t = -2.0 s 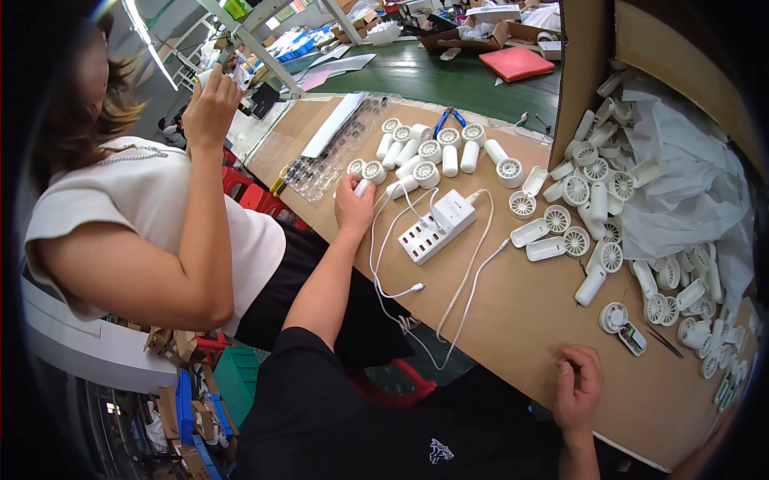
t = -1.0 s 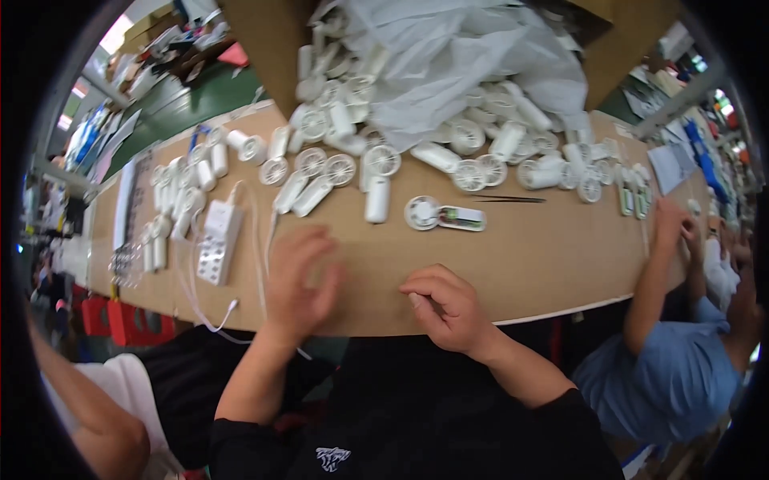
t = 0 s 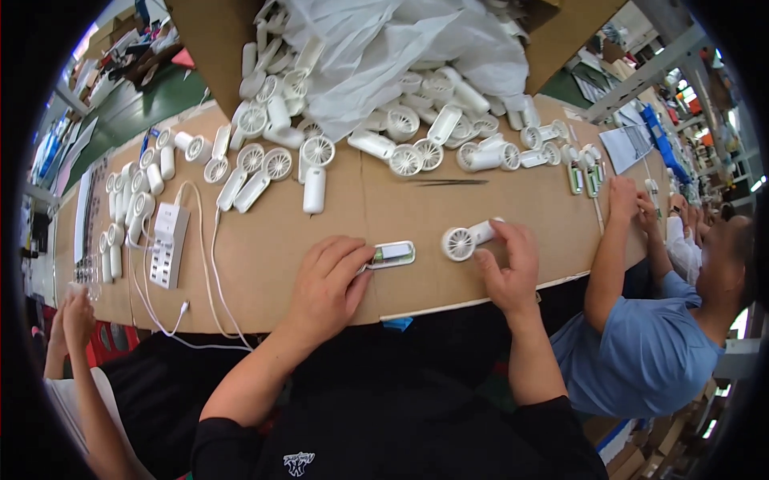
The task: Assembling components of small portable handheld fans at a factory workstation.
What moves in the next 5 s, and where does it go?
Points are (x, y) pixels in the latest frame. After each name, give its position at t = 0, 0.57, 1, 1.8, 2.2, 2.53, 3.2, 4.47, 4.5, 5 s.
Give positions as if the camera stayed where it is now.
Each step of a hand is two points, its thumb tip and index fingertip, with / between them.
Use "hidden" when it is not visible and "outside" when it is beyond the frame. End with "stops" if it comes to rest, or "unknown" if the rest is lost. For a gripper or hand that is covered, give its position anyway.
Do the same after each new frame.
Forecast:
open white fan body with battery: (379, 256) (381, 258) (384, 260) (382, 262) (382, 266) (380, 267) (380, 267) (379, 278) (379, 279) (356, 281)
white fan cover with grille: (472, 238) (461, 254) (448, 265) (436, 252) (360, 263) (356, 262) (349, 256) (357, 268) (358, 269) (318, 297)
left hand: (366, 273)/(375, 247) (368, 273)/(372, 241) (366, 278)/(366, 244) (368, 281)/(368, 242) (364, 285)/(360, 242) (362, 287)/(358, 247) (368, 288)/(360, 248) (367, 297)/(366, 264) (367, 296)/(365, 264) (348, 263)/(345, 248)
right hand: (491, 241)/(508, 209) (473, 282)/(479, 251) (470, 276)/(476, 247) (459, 269)/(462, 244) (398, 274)/(388, 250) (394, 275)/(384, 251) (384, 277)/(384, 251) (395, 287)/(390, 262) (394, 288)/(389, 263) (376, 285)/(365, 280)

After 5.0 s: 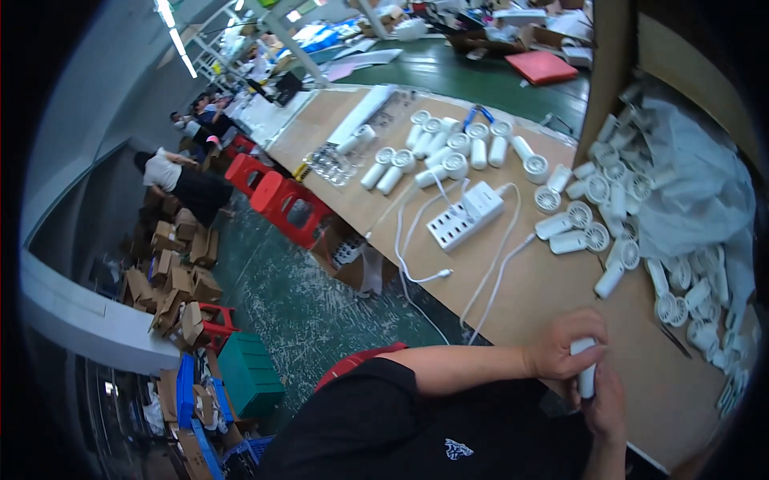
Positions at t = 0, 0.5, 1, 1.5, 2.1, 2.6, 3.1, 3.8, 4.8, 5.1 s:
open white fan body with battery: (584, 364) (596, 344) (584, 333) (591, 316) (609, 312) (606, 315) (599, 332) (588, 336) (585, 327) (561, 332)
white fan cover with grille: (586, 364) (597, 344) (587, 333) (592, 314) (610, 311) (608, 312) (603, 330) (591, 336) (587, 325) (561, 330)
metal tweezers: (674, 342) (674, 342) (674, 342) (674, 342) (674, 342) (674, 342) (674, 342) (656, 352) (643, 361) (616, 365)
left hand: (598, 350)/(607, 339) (609, 317)/(605, 332) (596, 286)/(601, 320) (591, 286)/(605, 292) (614, 288)/(616, 293) (598, 299)/(613, 291) (598, 332)/(609, 299) (575, 344)/(600, 308) (574, 331)/(597, 301) (563, 290)/(581, 297)
right hand: (590, 376)/(584, 367) (573, 353)/(576, 339) (564, 349)/(571, 337) (587, 337)/(582, 337) (606, 328)/(602, 328) (597, 341)/(594, 335) (604, 349)/(619, 327) (645, 379)/(651, 364) (623, 363)/(625, 354) (592, 372)/(597, 360)

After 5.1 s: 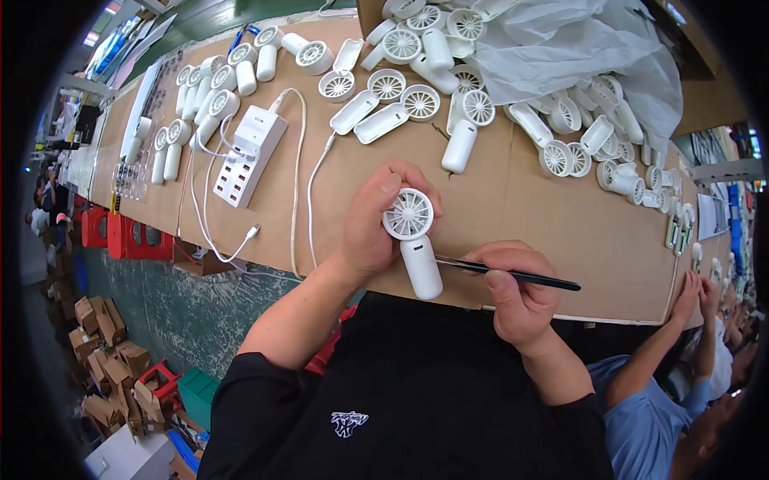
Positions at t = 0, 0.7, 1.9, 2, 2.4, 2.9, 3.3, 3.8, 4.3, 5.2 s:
open white fan body with battery: (415, 242) (413, 251) (464, 239) (457, 241) (406, 261) (416, 252) (415, 255) (413, 257) (421, 260) (427, 263)
white fan cover with grille: (415, 240) (414, 249) (462, 239) (455, 241) (408, 261) (418, 251) (416, 254) (413, 255) (422, 260) (428, 263)
metal tweezers: (509, 274) (495, 269) (548, 229) (551, 231) (528, 245) (515, 266) (491, 281) (490, 288) (492, 295) (473, 311)
left hand: (392, 189)/(423, 188) (400, 197)/(428, 210) (465, 236)/(465, 178) (458, 245)/(460, 188) (410, 252)/(423, 204) (405, 220)/(431, 198) (400, 216)/(428, 205) (394, 217)/(419, 207) (405, 232)/(432, 218) (413, 220)/(431, 214)
right hand: (483, 277)/(481, 262) (459, 271)/(458, 254) (555, 224)/(544, 216) (555, 227)/(543, 218) (521, 242)/(514, 232) (493, 265)/(494, 250) (456, 277)/(457, 265) (450, 282)/(450, 268) (453, 284)/(451, 277) (450, 297)/(443, 289)

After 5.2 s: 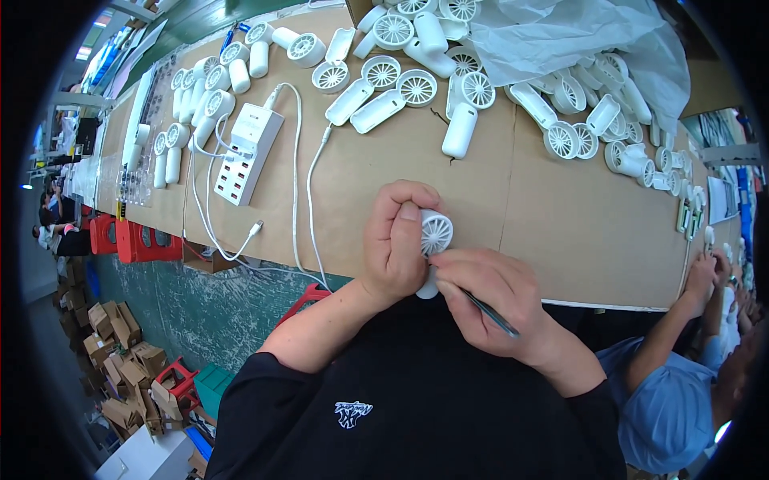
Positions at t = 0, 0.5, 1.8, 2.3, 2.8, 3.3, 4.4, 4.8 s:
open white fan body with battery: (431, 252) (421, 246) (468, 200) (472, 203) (471, 197) (339, 220) (287, 214) (296, 216)
white fan cover with grille: (433, 252) (421, 245) (470, 197) (472, 201) (471, 195) (343, 217) (289, 212) (301, 215)
metal tweezers: (478, 302) (541, 246) (492, 224) (501, 225) (499, 210) (494, 186) (508, 183) (508, 183)
white USB charging cable: (306, 274) (306, 274) (306, 274) (306, 274) (306, 274) (306, 274) (354, 299) (364, 294)
left hand: (415, 208)/(434, 202) (399, 195)/(416, 186) (447, 206)/(439, 165) (448, 209)/(443, 166) (450, 206)/(444, 158) (327, 207)/(319, 155) (249, 190)/(274, 157) (269, 197)/(291, 159)
right hand: (455, 287)/(448, 280) (509, 242)/(510, 227) (471, 229)/(469, 205) (475, 227)/(471, 207) (468, 225)/(469, 200) (471, 199)/(488, 157) (335, 222)/(327, 218) (328, 220)/(330, 233)

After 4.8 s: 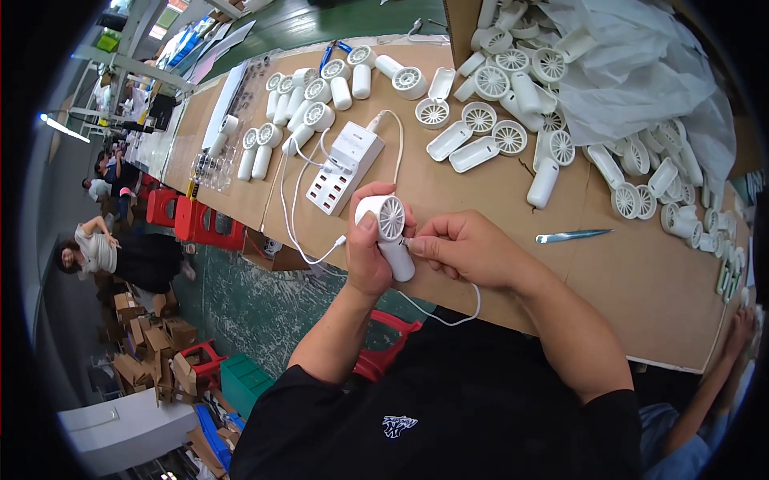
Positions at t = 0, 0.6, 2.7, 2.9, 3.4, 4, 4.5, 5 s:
open white fan body with battery: (388, 236) (400, 241) (449, 213) (452, 214) (451, 213) (412, 197) (414, 215) (388, 203)
white fan cover with grille: (393, 236) (407, 241) (449, 213) (452, 214) (451, 213) (417, 198) (419, 217) (392, 203)
white USB charging cable: (435, 318) (440, 322) (441, 330) (441, 331) (440, 330) (437, 323) (427, 333) (424, 333)
left hand: (368, 214)/(389, 184) (406, 245)/(408, 192) (445, 232)/(444, 208) (441, 230)/(440, 211) (437, 226)/(439, 211) (389, 198)/(417, 194) (424, 230)/(421, 210) (399, 223)/(394, 202)
right hand: (417, 245)/(417, 257) (423, 246)/(432, 260) (480, 179)/(455, 162) (479, 178)/(452, 165) (479, 179)/(451, 166) (449, 197)/(433, 196) (434, 243)/(442, 236) (428, 241)/(440, 240)

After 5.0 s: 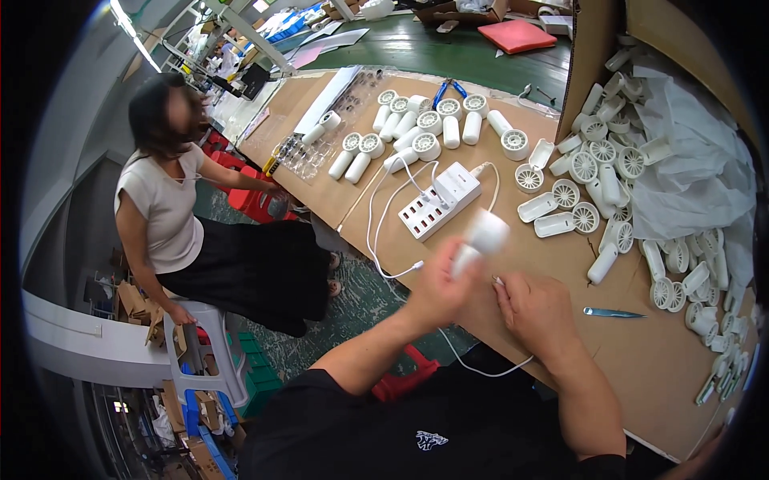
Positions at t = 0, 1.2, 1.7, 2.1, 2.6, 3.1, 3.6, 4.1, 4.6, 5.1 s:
open white fan body with battery: (477, 244) (358, 176) (358, 174) (363, 171) (366, 163) (373, 170) stops
white fan cover with grille: (481, 245) (358, 177) (358, 175) (363, 173) (366, 164) (373, 170) stops
white USB charging cable: (466, 366) (462, 366) (463, 366) (464, 366) (465, 366) (464, 362) (429, 307) (454, 310) (472, 333) (467, 329)
open white fan body with battery: (706, 386) (706, 386) (706, 386) (706, 386) (706, 386) (706, 386) (706, 386) (714, 376) (651, 380) (578, 349)
left hand: (479, 264)/(478, 244) (355, 178)/(362, 175) (356, 178)/(363, 176) (362, 175)/(365, 176) (358, 170)/(350, 169) (480, 271)/(488, 257) (506, 341)/(520, 325) (495, 189)/(465, 141) (532, 221)/(531, 170) (568, 356)/(598, 331)

